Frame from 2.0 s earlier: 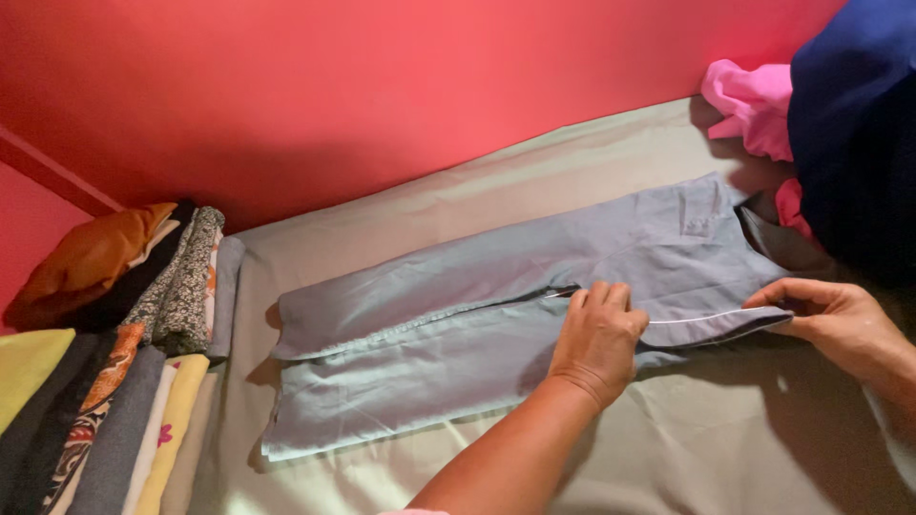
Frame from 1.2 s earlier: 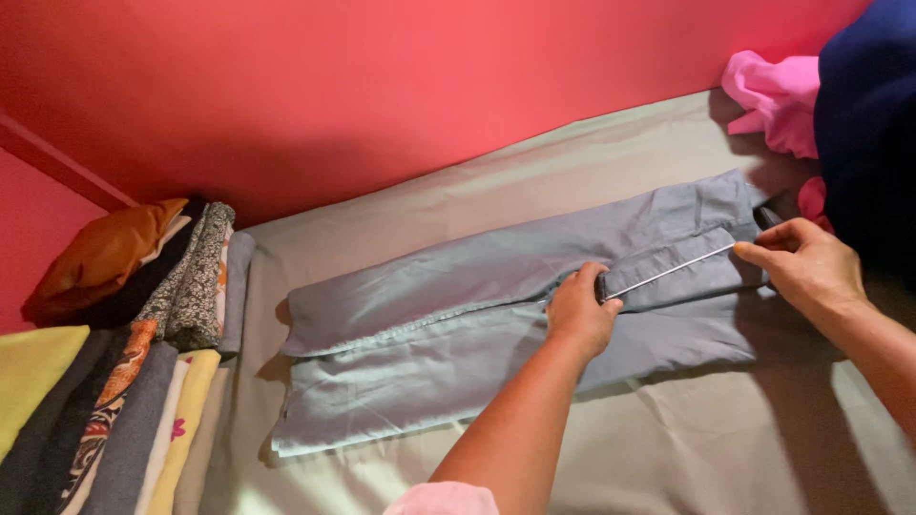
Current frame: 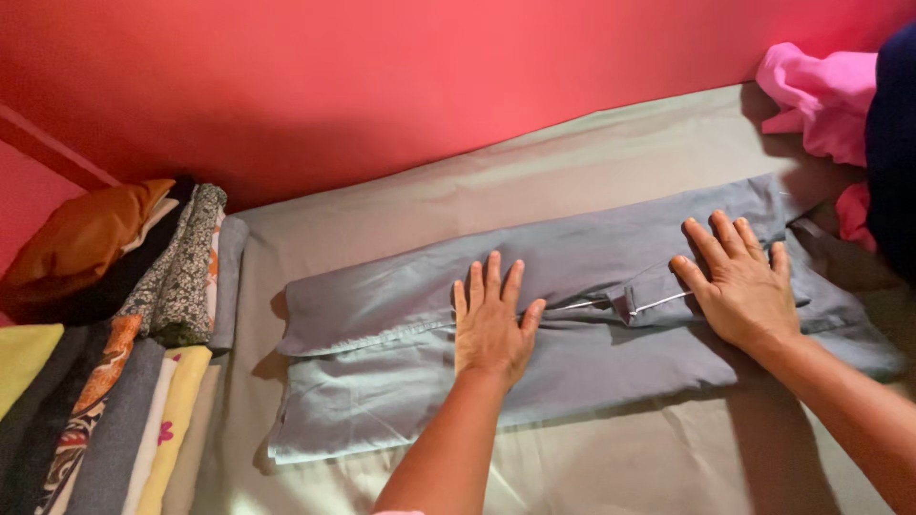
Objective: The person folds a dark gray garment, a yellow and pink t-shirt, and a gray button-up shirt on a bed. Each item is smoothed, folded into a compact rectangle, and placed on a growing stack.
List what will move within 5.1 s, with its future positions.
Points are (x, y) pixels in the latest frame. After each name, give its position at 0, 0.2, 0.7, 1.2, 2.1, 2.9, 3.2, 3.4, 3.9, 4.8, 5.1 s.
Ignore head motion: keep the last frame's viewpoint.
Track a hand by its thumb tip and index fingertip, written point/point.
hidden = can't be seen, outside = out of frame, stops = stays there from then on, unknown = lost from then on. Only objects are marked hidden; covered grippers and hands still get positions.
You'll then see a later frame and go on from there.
gray button-up shirt: (558, 312) (558, 312) (558, 312) (558, 312) (558, 312) (558, 312) (558, 312) (557, 298) (544, 304) (579, 308) (644, 308)
left hand: (544, 297)/(517, 256) (527, 316)/(499, 274) (422, 348)/(384, 313) (368, 356)/(338, 330) (427, 293)/(383, 252) (325, 328)/(272, 324) (318, 339)/(281, 343) (323, 339)/(296, 351) (321, 339)/(301, 350) (314, 288)/(302, 267) (565, 331)/(542, 285)
right hand: (675, 266)/(692, 222) (681, 266)/(699, 221) (754, 296)/(777, 254) (624, 315)/(637, 265) (470, 275)/(472, 231) (426, 310)/(430, 259) (412, 355)/(413, 302) (421, 371)/(420, 313) (477, 410)/(483, 351) (495, 372)/(505, 328) (545, 274)/(522, 289)

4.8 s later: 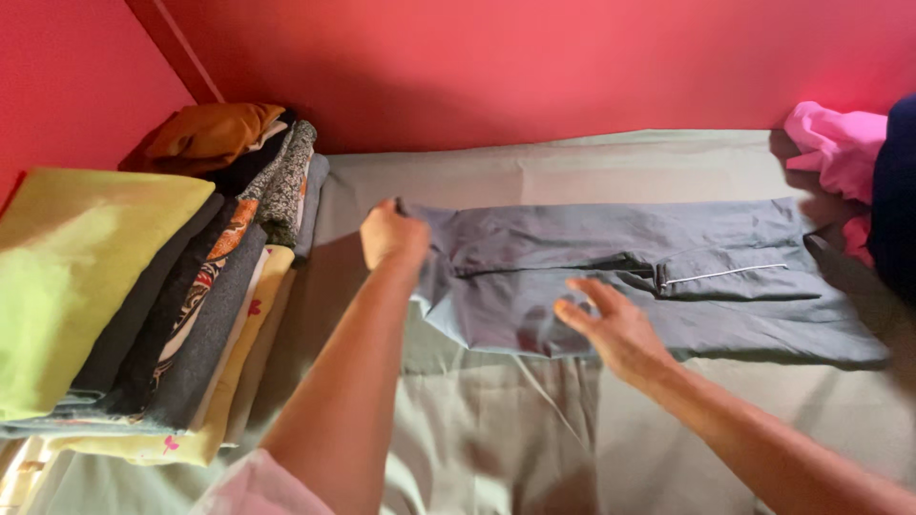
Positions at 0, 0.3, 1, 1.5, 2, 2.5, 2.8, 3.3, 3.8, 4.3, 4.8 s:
gray button-up shirt: (630, 282) (685, 292) (718, 285) (713, 292) (716, 288) (715, 278) stops
left hand: (412, 219)/(401, 202) (631, 283)/(614, 246) (650, 310)/(618, 255) (670, 334)/(665, 275) (662, 322)/(664, 271) (694, 315)/(689, 264) (680, 318)/(640, 252) (659, 239)/(630, 203) (651, 247)/(629, 209) (652, 242)/(627, 206) (699, 268)/(686, 231)
right hand: (564, 309)/(570, 282) (623, 234)/(595, 248) (791, 243)/(789, 226) (811, 284)/(819, 259) (837, 278)/(861, 260) (744, 291)/(761, 253) (757, 299)/(788, 264) (762, 283)/(796, 251) (654, 247)/(651, 217) (702, 246)/(718, 216) (761, 290)/(787, 255)

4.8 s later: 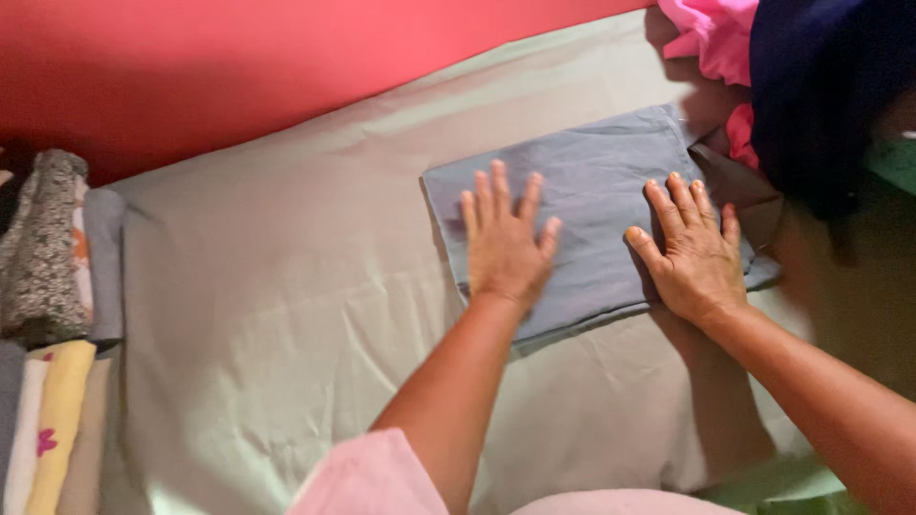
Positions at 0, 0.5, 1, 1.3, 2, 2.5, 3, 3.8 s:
gray button-up shirt: (584, 226) (584, 226) (589, 215) (588, 212) (549, 285) (617, 288) (623, 285) (479, 265)
left hand: (558, 230)/(538, 184) (516, 312)/(481, 259) (487, 308)/(456, 291) (482, 286)/(482, 281) (382, 255)/(419, 246) (597, 304)/(588, 250) (602, 288)/(596, 245) (372, 331)/(365, 328)
right hand: (630, 235)/(652, 184) (632, 235)/(657, 182) (529, 382)/(525, 287) (521, 329)/(476, 276) (554, 323)/(538, 317) (711, 346)/(665, 323) (706, 354)/(695, 350) (549, 223)/(556, 212)

